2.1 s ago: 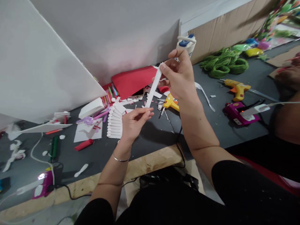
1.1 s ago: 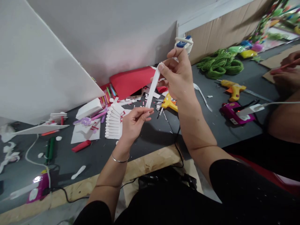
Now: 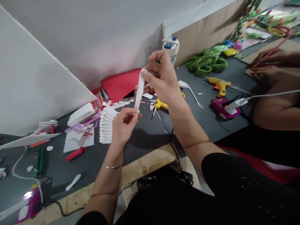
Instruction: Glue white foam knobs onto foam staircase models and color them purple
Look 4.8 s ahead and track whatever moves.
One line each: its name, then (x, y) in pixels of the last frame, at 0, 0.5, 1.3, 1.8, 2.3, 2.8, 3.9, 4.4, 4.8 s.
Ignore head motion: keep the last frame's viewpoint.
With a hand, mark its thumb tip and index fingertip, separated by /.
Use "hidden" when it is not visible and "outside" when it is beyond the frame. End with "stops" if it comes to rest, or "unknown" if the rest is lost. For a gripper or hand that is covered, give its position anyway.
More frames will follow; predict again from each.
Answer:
white foam strip: (139, 91) (142, 93) (139, 96) (139, 95) (139, 97) (138, 98) (135, 101) stops
left hand: (140, 115)/(137, 115) (143, 118)/(142, 116) (142, 118)/(137, 118) (144, 120)/(143, 117) (141, 118)/(141, 116) (141, 118)/(139, 118) (139, 121)/(140, 118) (139, 118)/(138, 116) (140, 118)/(137, 118)
right hand: (137, 70)/(144, 62) (140, 71)/(148, 62) (135, 78)/(138, 64) (134, 77)/(136, 63) (132, 81)/(136, 68) (132, 83)/(135, 71) (126, 85)/(139, 76) (128, 89)/(133, 75) (128, 90)/(134, 79)

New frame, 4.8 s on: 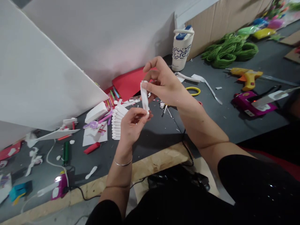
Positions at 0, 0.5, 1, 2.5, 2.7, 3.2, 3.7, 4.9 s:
white foam strip: (145, 98) (145, 99) (142, 100) (141, 103) (141, 103) (140, 105) (125, 101) (129, 109)
left hand: (150, 115)/(146, 115) (150, 115)/(148, 112) (147, 114)/(144, 113) (149, 114)/(144, 111) (149, 114)/(143, 111) (147, 112)/(139, 114) (129, 107)/(127, 102) (132, 108)/(129, 109)
right hand: (137, 86)/(144, 75) (137, 87)/(141, 73) (135, 90)/(135, 77) (137, 94)/(135, 81) (137, 94)/(135, 79) (137, 99)/(134, 86) (132, 111)/(131, 105) (135, 112)/(134, 111)

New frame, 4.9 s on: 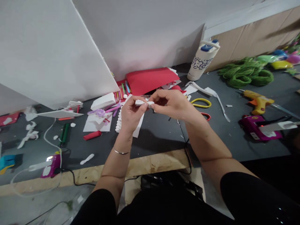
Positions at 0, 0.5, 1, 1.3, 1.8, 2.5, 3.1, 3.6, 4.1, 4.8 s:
white foam strip: (145, 103) (150, 107) (151, 105) (148, 104) (147, 101) (146, 101) (146, 103) (147, 104) (147, 104) (148, 102)
left hand: (149, 103)/(145, 104) (149, 108)/(152, 102) (148, 105)/(148, 107) (147, 104)/(147, 107) (147, 103)/(145, 107) (147, 102)/(146, 104) (144, 102)/(142, 107) (145, 106)/(146, 108) stops
right hand: (150, 107)/(150, 107) (153, 110)/(154, 109) (151, 108)/(154, 107) (150, 106)/(152, 105) (150, 104)/(152, 105) (149, 102)/(149, 105) (147, 104)/(143, 103) (144, 107)/(146, 106) (145, 112)/(144, 103) (145, 105)/(147, 104)

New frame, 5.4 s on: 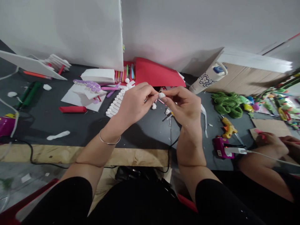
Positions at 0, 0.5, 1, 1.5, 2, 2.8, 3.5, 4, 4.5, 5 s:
white foam strip: (161, 96) (163, 92) (164, 91) (158, 88) (161, 92) (161, 91) (160, 90) (154, 109) (146, 116) (161, 103)
yellow hot glue gun: hidden hidden hidden hidden hidden hidden hidden (178, 111) (181, 109) (174, 117)
left hand: (157, 95)/(155, 100) (158, 94)/(160, 97) (169, 97)/(166, 91) (164, 90)/(163, 87) (163, 93)/(166, 87) (165, 94)/(161, 91) (161, 95)/(157, 87) (155, 112)/(152, 106) (148, 119)/(145, 114) (162, 105)/(157, 106)
right hand: (160, 99)/(159, 96) (161, 94)/(163, 95) (163, 92)/(165, 94) (159, 94)/(158, 91) (161, 94)/(161, 91) (163, 97)/(163, 88) (168, 93)/(160, 93) (176, 119)/(181, 112) (180, 117)/(183, 112) (174, 124)/(175, 117)

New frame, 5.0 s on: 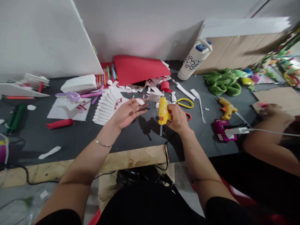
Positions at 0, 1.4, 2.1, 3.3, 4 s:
white foam strip: (140, 101) (142, 118) (137, 118) (140, 121) (141, 123)
yellow hot glue gun: (163, 111) (165, 116) (147, 124) (143, 122) (143, 122)
left hand: (141, 103)/(139, 104) (141, 120)/(142, 117) (135, 120)/(137, 118) (140, 123)/(141, 121) (142, 125)/(141, 124)
right hand: (165, 118)/(163, 111) (155, 121)/(160, 121) (152, 130)/(148, 122) (143, 123)/(141, 125) (143, 124)/(142, 126)

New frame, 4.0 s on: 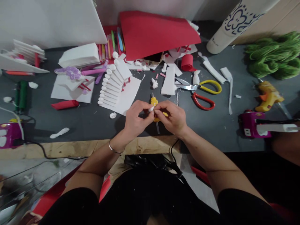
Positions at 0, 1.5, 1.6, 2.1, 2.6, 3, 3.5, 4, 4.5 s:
white foam strip: (152, 109) (155, 110) (154, 109) (142, 98) (143, 98) (143, 98) (144, 100) (141, 97) (139, 101)
yellow hot glue gun: (155, 108) (155, 108) (155, 108) (156, 109) (162, 111) (170, 112) (171, 112) (171, 110) (156, 109)
left hand: (153, 112)/(152, 111) (159, 114)/(155, 110) (158, 113)/(155, 109) (145, 100)/(141, 96) (144, 101)/(141, 95) (146, 101)/(143, 97) (146, 102)/(144, 97) (143, 100)/(141, 95) (142, 101)/(138, 101)
right hand: (155, 111)/(153, 113) (154, 111)/(156, 112) (156, 109)/(156, 110) (163, 117)/(158, 108) unknown

